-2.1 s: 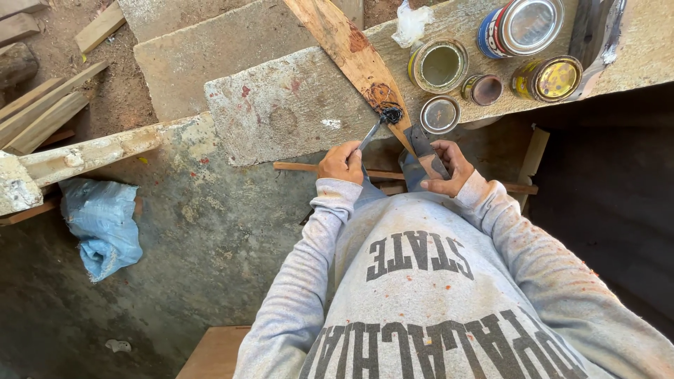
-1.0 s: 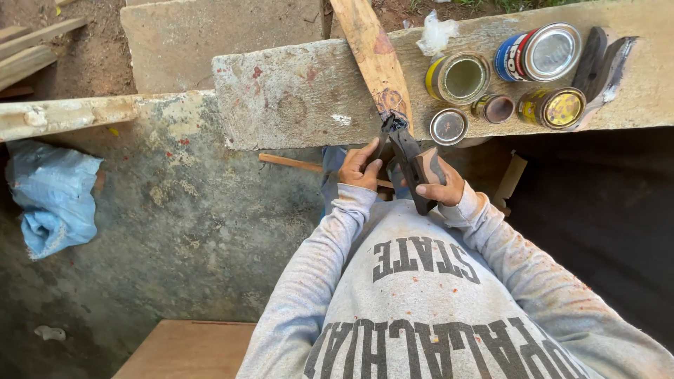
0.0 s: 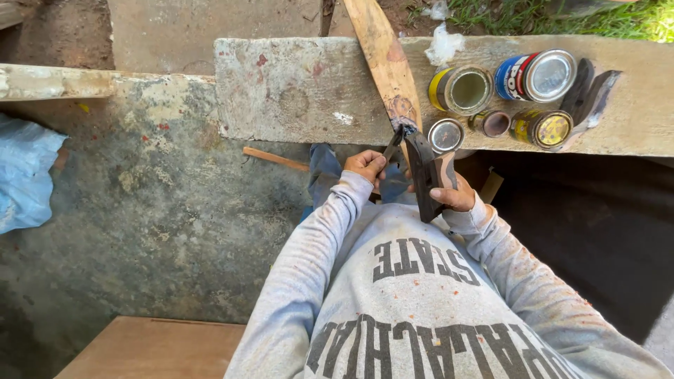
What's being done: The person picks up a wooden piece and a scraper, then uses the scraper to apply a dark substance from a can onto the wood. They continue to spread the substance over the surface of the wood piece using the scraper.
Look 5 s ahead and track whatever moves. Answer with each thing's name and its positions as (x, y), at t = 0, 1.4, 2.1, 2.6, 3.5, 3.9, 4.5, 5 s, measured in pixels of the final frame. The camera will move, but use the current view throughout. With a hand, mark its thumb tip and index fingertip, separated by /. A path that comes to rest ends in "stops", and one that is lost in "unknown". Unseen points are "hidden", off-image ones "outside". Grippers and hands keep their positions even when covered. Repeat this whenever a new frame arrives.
metal scraper knife with dark handle: (388, 153) (365, 153) (470, 171) (464, 154) hidden hidden (565, 95) (574, 99)
dark wooden piece with pinkish patch: (428, 174) (394, 105) stops
yellow can lid: (553, 130) (553, 130) hidden hidden (586, 141) (579, 143) stops
left hand: (381, 161)/(385, 164) (361, 177)/(361, 161) (472, 180)/(471, 172) (459, 168)/(457, 159) (554, 118)/(551, 113) (550, 128)/(545, 106) (567, 130)/(557, 131) (595, 137)/(574, 137)
right hand: (428, 192)/(419, 176) (448, 158)/(470, 132) (542, 131)/(550, 112) (557, 121)/(576, 104) (566, 134)/(601, 142) (562, 135)/(595, 142) (564, 132)/(586, 142) (565, 136)/(593, 142)

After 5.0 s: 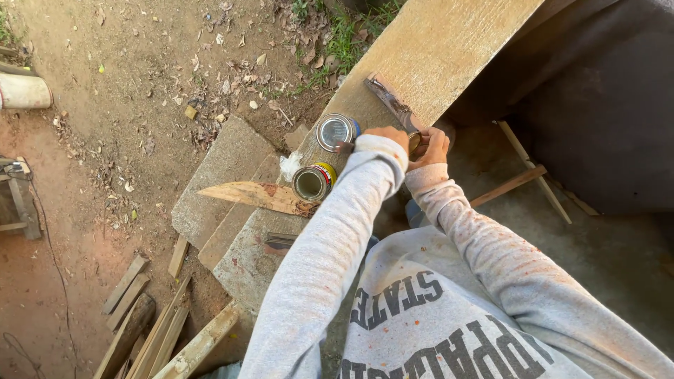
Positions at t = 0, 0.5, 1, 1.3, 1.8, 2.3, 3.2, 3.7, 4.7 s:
metal scraper knife with dark handle: (353, 147) (351, 166) (342, 152) (337, 143) (328, 130) (346, 163) (316, 242) (314, 262) (336, 247)
yellow can lid: (415, 143) (410, 140) (410, 142) (409, 141) (408, 141) (416, 139) (376, 151) stops
left hand: (393, 149)/(391, 154) (347, 176)/(348, 169) (364, 158)/(362, 155) (374, 154)/(374, 157) (367, 145)/(369, 146) (338, 169)/(348, 158) (313, 254)/(313, 246) (316, 275)/(317, 267) (339, 265)/(336, 250)
right hand: (400, 147)/(424, 129) (397, 147)/(426, 125) (398, 148)/(426, 126) (396, 150)/(423, 127) (395, 150)/(422, 126) (403, 145)/(430, 124) (375, 166)/(378, 128) (387, 207)/(394, 198) (371, 233)/(370, 233)

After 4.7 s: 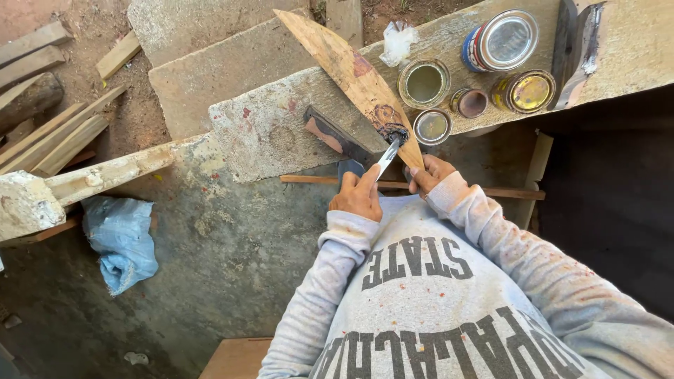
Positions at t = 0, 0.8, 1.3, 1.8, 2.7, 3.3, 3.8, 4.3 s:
left hand: (375, 186)/(379, 168) (382, 188)/(380, 167) (362, 183)/(371, 161) (370, 188)/(380, 157) (367, 181)/(377, 154) (373, 173)/(385, 156) (362, 179)/(374, 157) (370, 180)/(382, 159)

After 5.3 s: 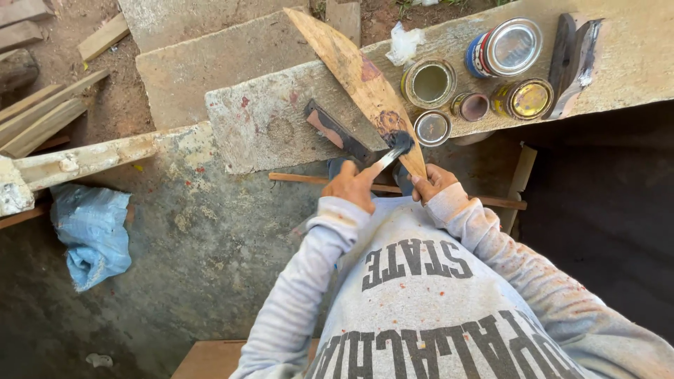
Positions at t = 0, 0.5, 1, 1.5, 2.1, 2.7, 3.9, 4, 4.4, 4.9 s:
metal scraper knife with dark handle: (381, 163) (357, 153) (364, 158) (382, 175) (379, 164) (374, 175) (385, 148) (383, 153) (357, 167) (375, 167)
left hand: (365, 183)/(379, 163) (348, 163)/(360, 147) (358, 164)/(368, 152) (372, 180)/(382, 167) (372, 185)/(378, 166) (367, 177)/(367, 179) (382, 154)/(379, 161) (381, 159)/(377, 166) (355, 172)/(351, 171) (360, 184)/(372, 165)
right hand: (414, 177)/(412, 181) (413, 178)/(411, 181) (416, 177)/(416, 181) (420, 175)/(417, 179) (422, 169)/(414, 181) (425, 166)/(416, 179) (428, 167)/(418, 178) stops

